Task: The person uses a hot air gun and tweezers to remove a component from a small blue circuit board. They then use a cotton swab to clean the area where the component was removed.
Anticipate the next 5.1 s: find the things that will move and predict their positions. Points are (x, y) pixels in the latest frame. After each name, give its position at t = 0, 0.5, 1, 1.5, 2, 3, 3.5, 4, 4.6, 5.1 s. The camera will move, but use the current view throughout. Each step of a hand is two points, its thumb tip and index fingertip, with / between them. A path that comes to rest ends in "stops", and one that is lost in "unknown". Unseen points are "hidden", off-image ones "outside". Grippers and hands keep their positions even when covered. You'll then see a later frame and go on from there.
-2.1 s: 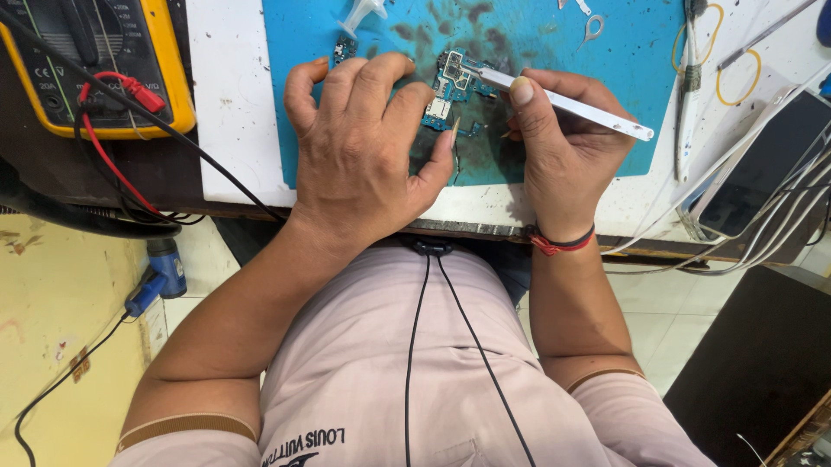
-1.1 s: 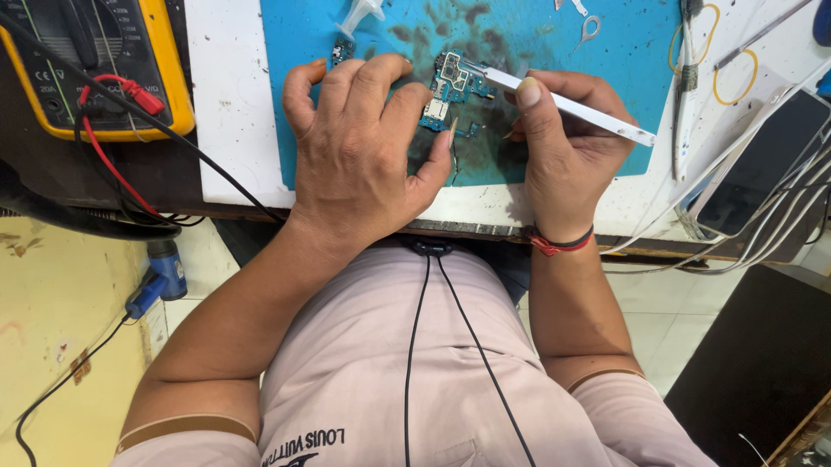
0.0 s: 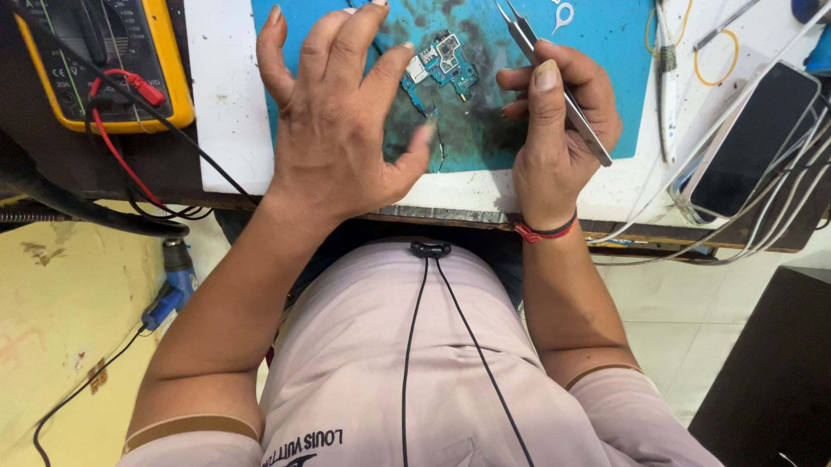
small blue circuit board: (436, 65) (434, 71) (427, 74) (429, 72) (430, 71) (433, 84) stops
metal tweezers: (556, 86) (542, 83) (524, 105) (521, 105) (523, 107) (535, 94) stops
black and yellow hot air gun: hidden hidden hidden hidden hidden hidden hidden hidden (155, 179) outside
left hand: (420, 136)/(398, 60) (410, 128)/(412, 57) (407, 113)/(400, 90) (407, 114)/(405, 86) (406, 110)/(405, 88) outside/(18, 128) outside unknown
right hand: (547, 71)/(543, 50) (530, 73)/(531, 42) (500, 89)/(512, 85) (495, 89)/(508, 89) (495, 87)/(507, 89) (513, 77)/(523, 69) (513, 77)/(523, 69) (511, 83)/(521, 75) (510, 85)/(517, 70) (506, 83)/(513, 59)

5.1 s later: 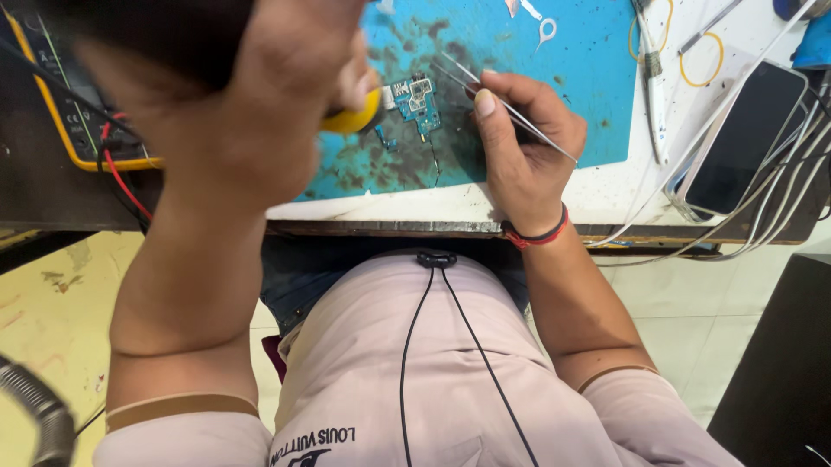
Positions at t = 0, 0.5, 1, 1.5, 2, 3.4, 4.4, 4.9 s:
black and yellow hot air gun: (227, 45) outside outside outside (277, 3) stops
left hand: (330, 24)/(335, 58) outside outside outside outside outside/(398, 5) outside/(391, 3) outside
right hand: (484, 98)/(489, 75) (486, 104)/(496, 92) (487, 106)/(499, 104) stops

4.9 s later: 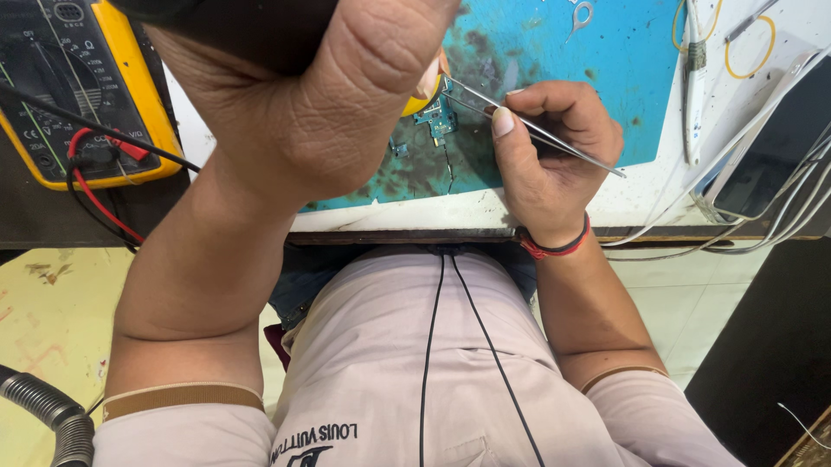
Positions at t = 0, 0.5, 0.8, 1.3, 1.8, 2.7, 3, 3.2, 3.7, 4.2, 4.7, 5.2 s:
left hand: (427, 1)/(413, 19) (435, 9)/(427, 19) (433, 8)/(419, 22) (434, 4)/(425, 5) (429, 1)/(420, 8) outside outside outside outside/(5, 243) (9, 226)/outside (58, 230)/outside (74, 226)/outside

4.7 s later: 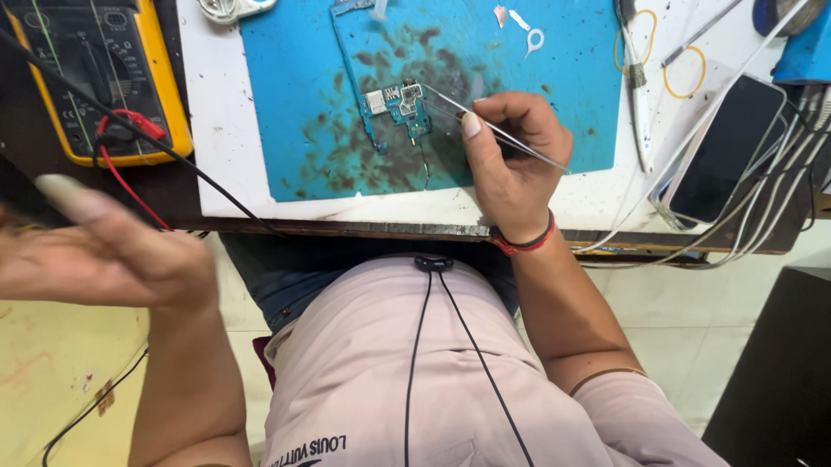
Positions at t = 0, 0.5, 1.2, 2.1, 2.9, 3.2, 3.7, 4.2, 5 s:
left hand: (86, 189)/outside (97, 196)/(1, 191) (396, 140)/(370, 98) (403, 140)/(374, 83) (405, 142)/(374, 79) (406, 142)/(375, 79) (407, 143)/(375, 82) stops

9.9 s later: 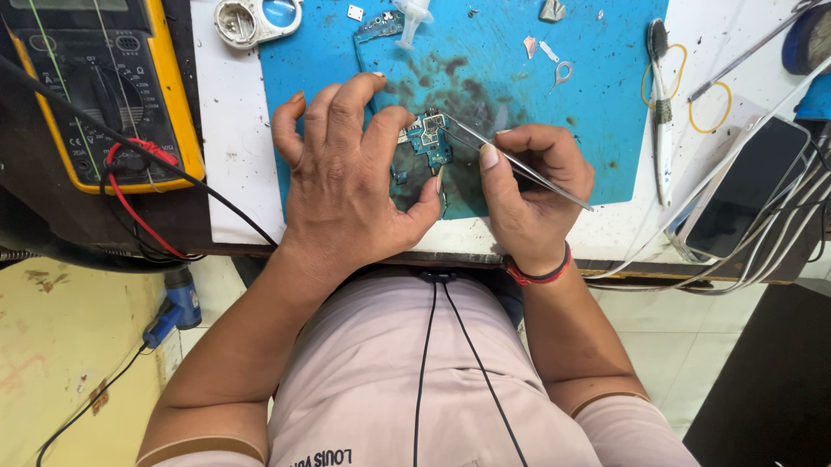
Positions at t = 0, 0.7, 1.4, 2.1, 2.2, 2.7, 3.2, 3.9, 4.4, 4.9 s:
metal tweezers: (517, 163) (517, 164) (517, 164) (511, 180) (513, 176) (509, 177) (506, 178) (505, 183) (503, 184) (505, 174)
right hand: (491, 149)/(507, 141) (489, 148)/(495, 140) (489, 149)/(497, 134) (487, 168)/(498, 149) (486, 165)/(496, 149) (479, 164)/(491, 150) (475, 165)/(486, 149) (476, 168)/(486, 152) (472, 167)/(483, 152) (478, 161)/(492, 142)

